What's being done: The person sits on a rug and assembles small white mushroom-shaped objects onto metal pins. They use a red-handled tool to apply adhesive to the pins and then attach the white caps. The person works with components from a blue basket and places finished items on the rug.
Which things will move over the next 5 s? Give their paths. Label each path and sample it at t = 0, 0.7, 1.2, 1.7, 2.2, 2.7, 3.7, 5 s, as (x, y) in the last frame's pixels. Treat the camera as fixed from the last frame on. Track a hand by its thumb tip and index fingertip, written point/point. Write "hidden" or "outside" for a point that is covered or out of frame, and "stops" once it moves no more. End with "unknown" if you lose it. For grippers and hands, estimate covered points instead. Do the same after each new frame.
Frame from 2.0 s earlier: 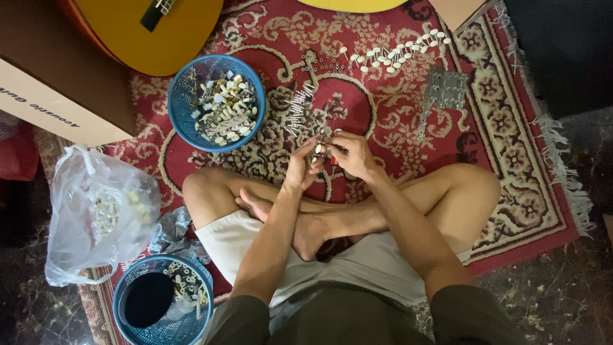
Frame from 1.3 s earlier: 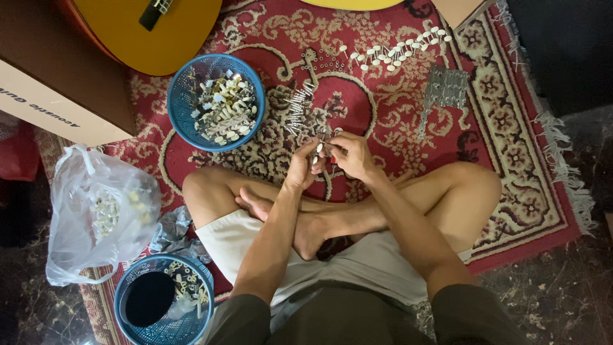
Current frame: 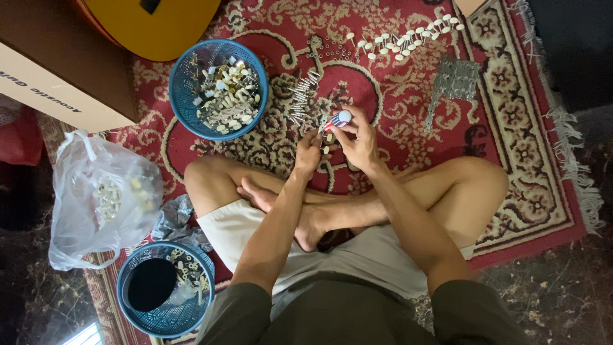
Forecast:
right hand: (334, 128)/(344, 107) (334, 128)/(344, 107) (332, 127)/(344, 108) (328, 132)/(333, 114) (324, 126)/(324, 113) (333, 125)/(333, 112) stops

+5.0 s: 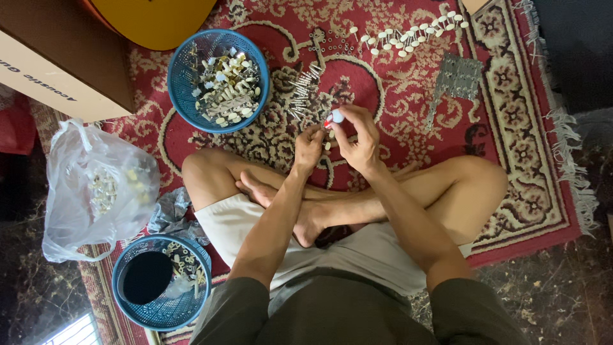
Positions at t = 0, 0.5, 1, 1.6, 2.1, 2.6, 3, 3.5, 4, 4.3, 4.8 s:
screwdriver with red, white and blue handle: (333, 119) (335, 119) (339, 115) (345, 111) (342, 105) (327, 86) (326, 86) (323, 87) (324, 89) (333, 87) (356, 114)
metal guitar tuner plate with white knobs: (323, 136) (322, 134) (322, 132) (302, 118) (302, 118) (290, 122) stops
left hand: (323, 129)/(324, 127) (319, 129)/(324, 126) (322, 129)/(324, 125) (301, 122)/(303, 119) (300, 124)/(300, 121) (289, 127)/(294, 129) stops
right hand: (334, 123)/(338, 109) (337, 123)/(343, 108) (343, 118)/(353, 104) (350, 114)/(361, 101) (348, 109)/(359, 95) (327, 90)/(336, 75) (325, 89)/(333, 76) (322, 89)/(330, 75) (324, 90)/(333, 76) (341, 85)/(352, 73) (355, 105)/(362, 98)

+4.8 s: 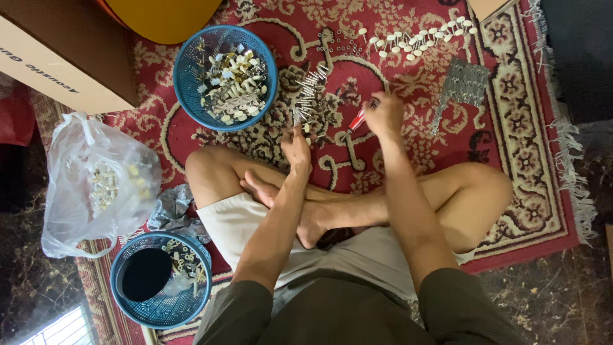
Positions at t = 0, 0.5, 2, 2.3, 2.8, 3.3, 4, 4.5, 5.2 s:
metal guitar tuner plate with white knobs: (297, 120) (297, 118) (298, 118) (281, 124) (288, 131) (319, 127) (321, 124) (316, 119) (316, 126)
left hand: (298, 125)/(300, 129) (299, 124)/(300, 129) (297, 124)/(302, 131) (281, 127)/(288, 132) (280, 139)/(289, 134) (319, 135)/(323, 131) (320, 131)/(322, 132) (317, 127)/(321, 129) (322, 139)/(320, 133)
right hand: (361, 107)/(368, 100) (320, 107)/(320, 106) (356, 13)/(353, 19) (326, 143)/(324, 135) (304, 120)/(307, 116) (325, 136)/(326, 128) (431, 50)/(433, 47) (419, 59)/(423, 58) (377, 123)/(373, 120)

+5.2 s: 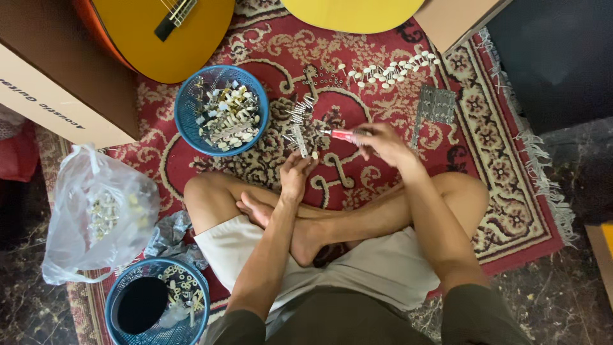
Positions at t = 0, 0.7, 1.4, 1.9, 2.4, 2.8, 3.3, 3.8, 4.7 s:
screwdriver with red, white and blue handle: (347, 136) (335, 165) (335, 169) (334, 168) (330, 170) (328, 172) (326, 172) (325, 171) (324, 179)
left hand: (308, 156)/(306, 151) (303, 150)/(309, 147) (303, 152)/(306, 144) (301, 154)/(303, 146) (303, 153)/(306, 145) (301, 156)/(305, 147) (294, 152)/(303, 157) (303, 150)/(301, 145) (293, 145)/(305, 147)
right hand: (354, 137)/(352, 136) (338, 167)/(330, 156) (337, 161)/(328, 168) (338, 160)/(334, 169) (330, 166)/(323, 164) (328, 170)/(320, 158) (322, 175)/(317, 157) (325, 175)/(319, 156) (323, 173)/(313, 162)

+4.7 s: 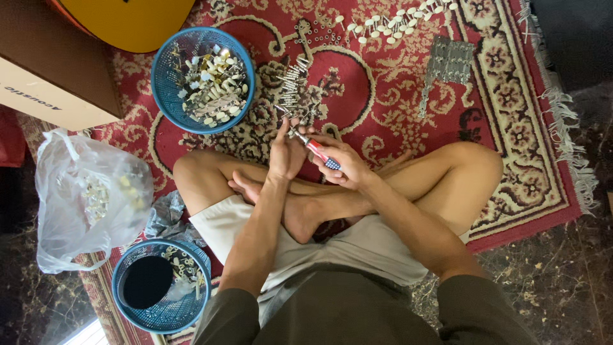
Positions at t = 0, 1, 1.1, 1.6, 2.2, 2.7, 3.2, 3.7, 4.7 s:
screwdriver with red, white and blue handle: (321, 154) (316, 146) (319, 149) (320, 156) (333, 149) (336, 151) (334, 156) (330, 147) (335, 150)
metal guitar tuner plate with white knobs: (292, 127) (291, 128) (290, 128) (288, 130) (297, 130) (307, 133) (307, 137) (306, 133) (307, 132)
left hand: (286, 118)/(299, 120) (284, 117)/(296, 112) (286, 118)/(299, 112) (283, 122)/(306, 118) (297, 123)/(302, 127) (313, 135)/(317, 143) (310, 141)/(313, 131) (307, 137)/(310, 127) (309, 136)/(315, 129)
right hand: (319, 149)/(308, 137) (307, 149)/(308, 137) (314, 144)/(310, 138) (316, 149)/(308, 141) (332, 144)/(321, 135) (332, 145)/(325, 134) (330, 152)/(324, 139) (331, 145)/(333, 152) (330, 148)/(334, 149)

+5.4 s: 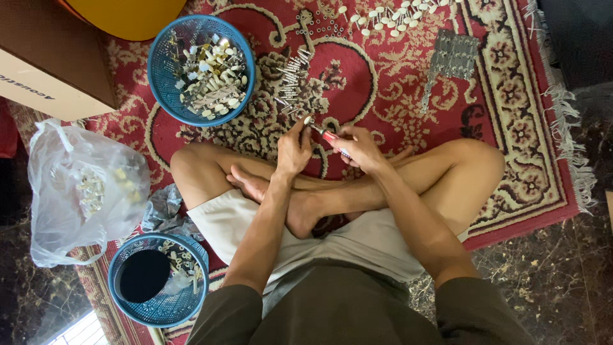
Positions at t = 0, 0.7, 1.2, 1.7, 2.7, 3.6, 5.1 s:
screwdriver with red, white and blue handle: (335, 143) (323, 124) (331, 122) (329, 123) (329, 128) (325, 122) (325, 119)
metal guitar tuner plate with white knobs: (307, 124) (307, 129) (321, 131) (318, 136) (311, 132) stops
left hand: (308, 130)/(311, 115) (312, 133)/(317, 129) (325, 136)/(329, 132) (324, 138)/(329, 136) (321, 134)/(324, 130) (320, 131)/(323, 127) (320, 128)/(322, 124)
right hand: (332, 142)/(332, 143) (327, 127)/(328, 110) (333, 126)/(332, 111) (330, 125)/(332, 109) (327, 129)/(333, 116) (322, 124)/(328, 110) (328, 122)/(328, 109)

